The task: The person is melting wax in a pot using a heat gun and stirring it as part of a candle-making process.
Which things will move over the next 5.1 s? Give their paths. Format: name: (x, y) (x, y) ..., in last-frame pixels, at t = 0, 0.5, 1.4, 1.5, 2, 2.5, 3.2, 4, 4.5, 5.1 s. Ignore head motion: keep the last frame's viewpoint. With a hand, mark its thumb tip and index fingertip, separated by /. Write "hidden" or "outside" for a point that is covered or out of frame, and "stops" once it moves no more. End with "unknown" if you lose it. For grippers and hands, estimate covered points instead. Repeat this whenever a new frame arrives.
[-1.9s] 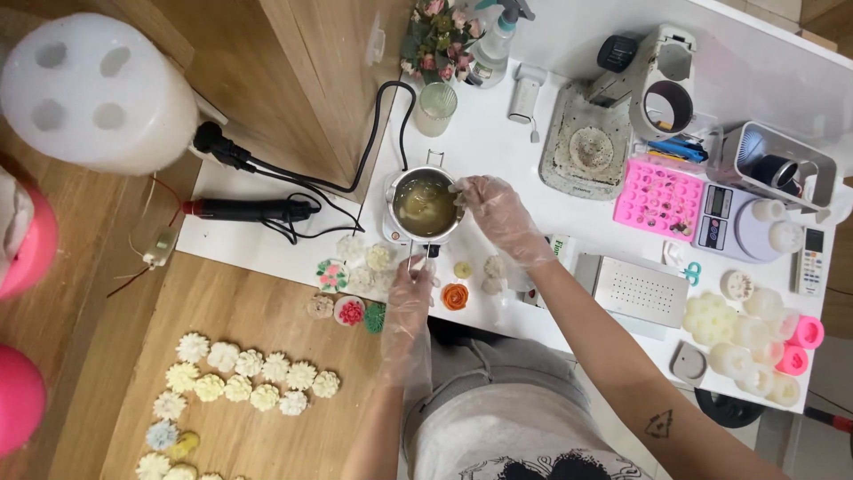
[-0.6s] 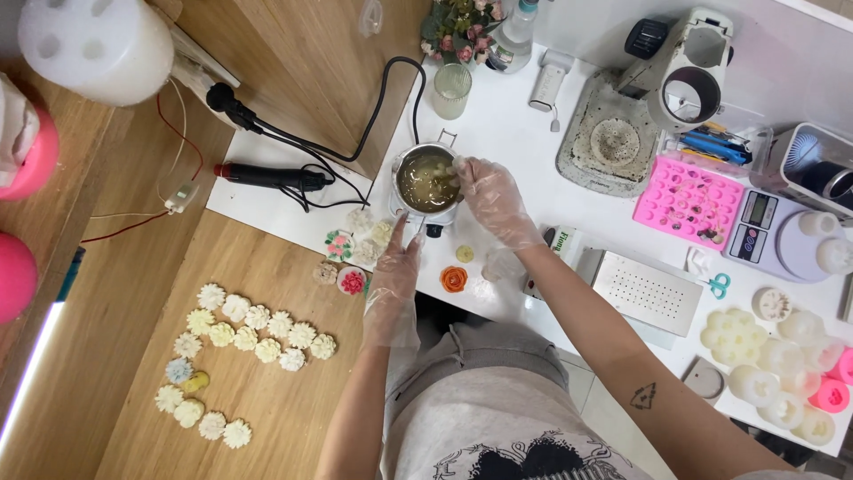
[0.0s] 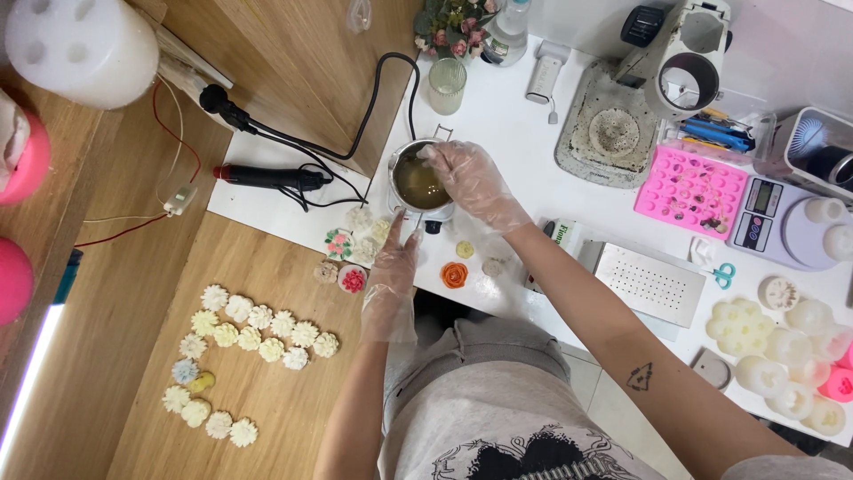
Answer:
black heat gun with red nozzle: (271, 176) (271, 176) (276, 171) (279, 171) (258, 184) (208, 267) (133, 268) (479, 330) (525, 276) (456, 103)
wooden stirring stick: (424, 161) (444, 161) (443, 172) (447, 181) stops
left hand: (416, 237)/(399, 210) (413, 238)/(397, 221) (294, 182)/(299, 157) (287, 174)/(290, 156) (284, 193)/(265, 162) (259, 235)/(207, 248) (82, 319)/(131, 219) (547, 316)/(542, 237) (485, 291)/(478, 190) (436, 329)/(419, 270)
right hand: (432, 152)/(428, 156) (453, 147)/(448, 158) (453, 172)/(459, 172) (466, 182)/(470, 179) (468, 191)/(469, 185) (481, 204)/(477, 196) (521, 216)/(515, 208) (481, 305)/(482, 264) (486, 294)/(508, 252) (432, 116)/(448, 101)

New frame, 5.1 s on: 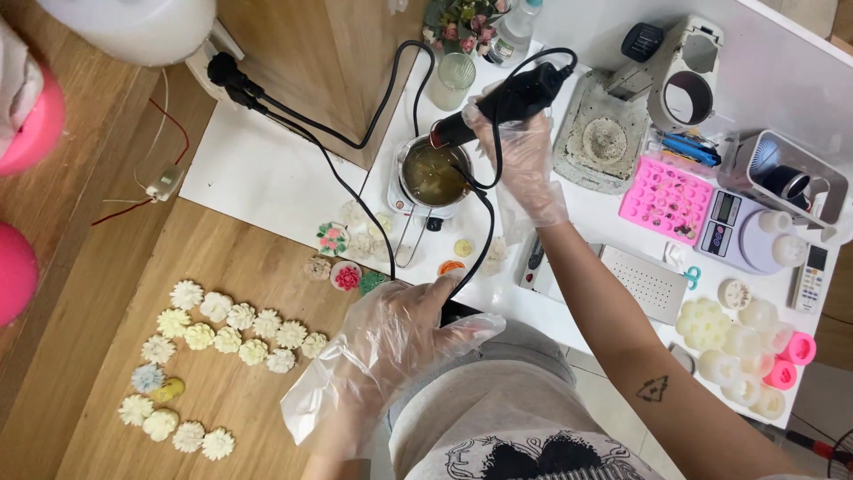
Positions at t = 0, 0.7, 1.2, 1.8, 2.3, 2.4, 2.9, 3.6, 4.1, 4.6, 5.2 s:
black heat gun with red nozzle: (498, 107) (484, 126) (477, 130) (478, 136) (474, 141) (471, 141) (470, 145) (467, 147) stops
left hand: (486, 334)/(460, 273) (466, 302)/(453, 288) (460, 300)/(449, 286) (455, 286)/(443, 303) (448, 285)/(434, 285) (449, 286)/(434, 282) (448, 284)/(434, 278) (449, 280)/(434, 283) (448, 280)/(434, 280) (446, 283)/(433, 280) (444, 287)/(433, 284)
right hand: (471, 117)/(485, 104) (457, 131)/(470, 120) (454, 136)/(466, 124) (450, 138)/(460, 129) (447, 146)/(458, 134) (444, 148)/(454, 137) (442, 153)/(451, 141) (436, 159)/(448, 144) (433, 159)/(444, 144) (433, 158)/(446, 143) (435, 168)/(447, 155)

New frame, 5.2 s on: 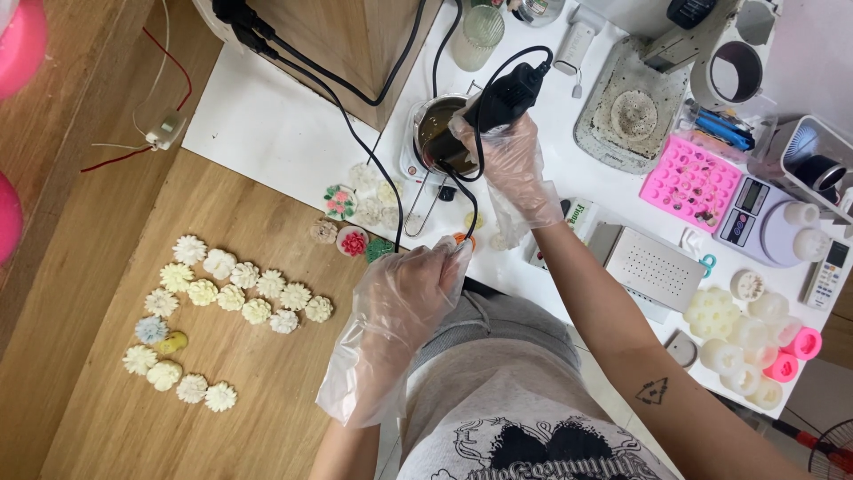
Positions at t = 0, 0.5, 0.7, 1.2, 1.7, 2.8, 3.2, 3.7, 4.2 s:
black heat gun with red nozzle: (488, 111) (488, 130) (490, 162) (500, 176) (490, 161) (526, 117) stops
left hand: (457, 258)/(445, 253) (457, 256)/(443, 256) (454, 257)/(434, 278) (455, 256)/(437, 271) (463, 259)/(446, 270) (468, 257)/(457, 255) (468, 257)/(456, 251) (472, 252)/(459, 252) (472, 260)/(461, 258)
right hand: (454, 126)/(468, 112) (450, 144)/(465, 128) (454, 172)/(474, 146) (465, 181)/(492, 154) (455, 165)/(474, 145) (507, 106)/(518, 100) stops

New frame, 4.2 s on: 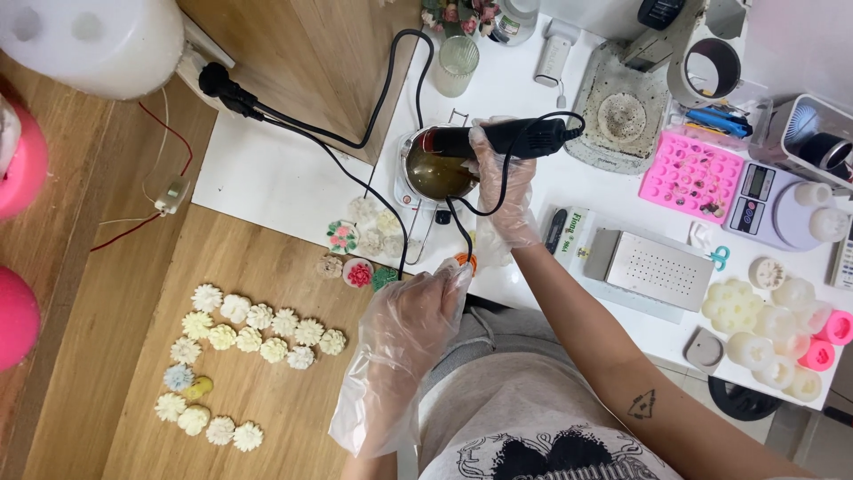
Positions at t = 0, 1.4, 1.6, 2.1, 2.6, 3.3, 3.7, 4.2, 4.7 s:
black heat gun with red nozzle: (497, 140) (509, 141) (514, 141) (524, 140) (527, 142) (529, 139) (528, 139) (510, 127) (506, 127)
right hand: (476, 134)/(488, 124) (484, 134)/(497, 125) (488, 132)/(503, 124) (503, 131)/(520, 124) (503, 132)/(520, 124) (505, 131)/(523, 123) (505, 129)/(522, 121) (489, 118)/(503, 111) (483, 121)/(496, 114)

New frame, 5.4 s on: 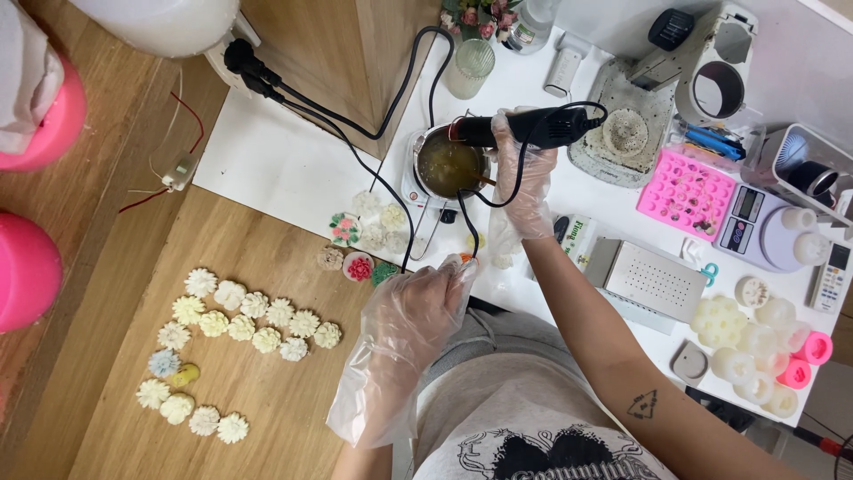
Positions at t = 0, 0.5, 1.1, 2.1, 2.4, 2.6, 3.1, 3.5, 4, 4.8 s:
black heat gun with red nozzle: (522, 129) (526, 128) (515, 121) (507, 128) (497, 218) (481, 245) (464, 269) (451, 281) stops
left hand: (464, 275)/(453, 274) (462, 277)/(452, 273) (466, 275)/(456, 272) (504, 243)/(488, 236) (463, 290)/(437, 277) (433, 303)/(412, 282) (445, 300)/(420, 280) (442, 302)/(423, 275) (440, 307)/(420, 287) (440, 305)/(421, 284)
right hand: (498, 121)/(511, 115) (506, 116)/(519, 113) (505, 117)/(513, 110) (475, 137)/(480, 124) (483, 234)/(485, 194) (451, 259)/(474, 215) (445, 279)/(456, 247) (451, 292)/(438, 274) (450, 290)/(448, 271) (457, 292)/(448, 277)

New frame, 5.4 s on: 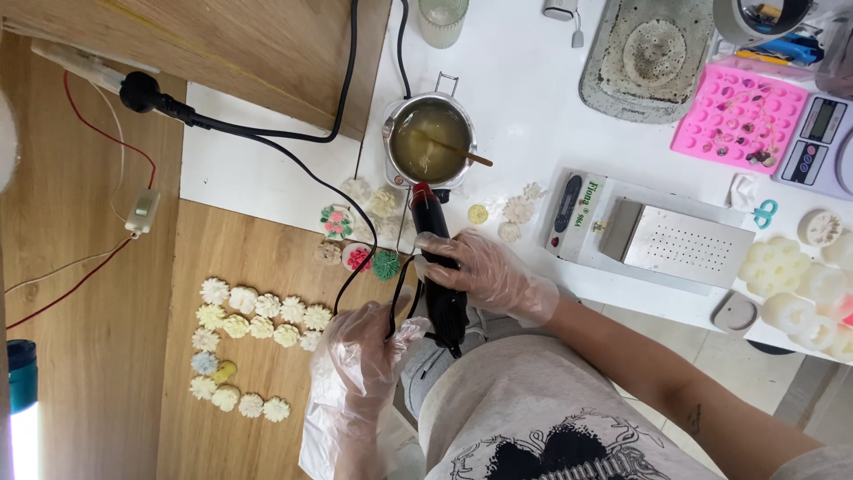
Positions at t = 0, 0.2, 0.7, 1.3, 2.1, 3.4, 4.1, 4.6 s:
black heat gun with red nozzle: (439, 267) (435, 265) (530, 161) (496, 114) (500, 122) (578, 114) (562, 78) (567, 71)
left hand: (426, 325)/(407, 291) (423, 318)/(405, 289) (423, 313)/(421, 282) (500, 328)/(472, 266) (508, 343)/(475, 272) (504, 354)/(474, 298) (501, 371)/(458, 317) (481, 362)/(445, 306)
right hand: (441, 281)/(422, 270) (438, 276)/(421, 266) (489, 175)/(512, 139) (463, 131)/(478, 101) (461, 148)/(474, 123) (545, 115)/(570, 91) (532, 85)/(556, 60) (539, 78)/(568, 51)

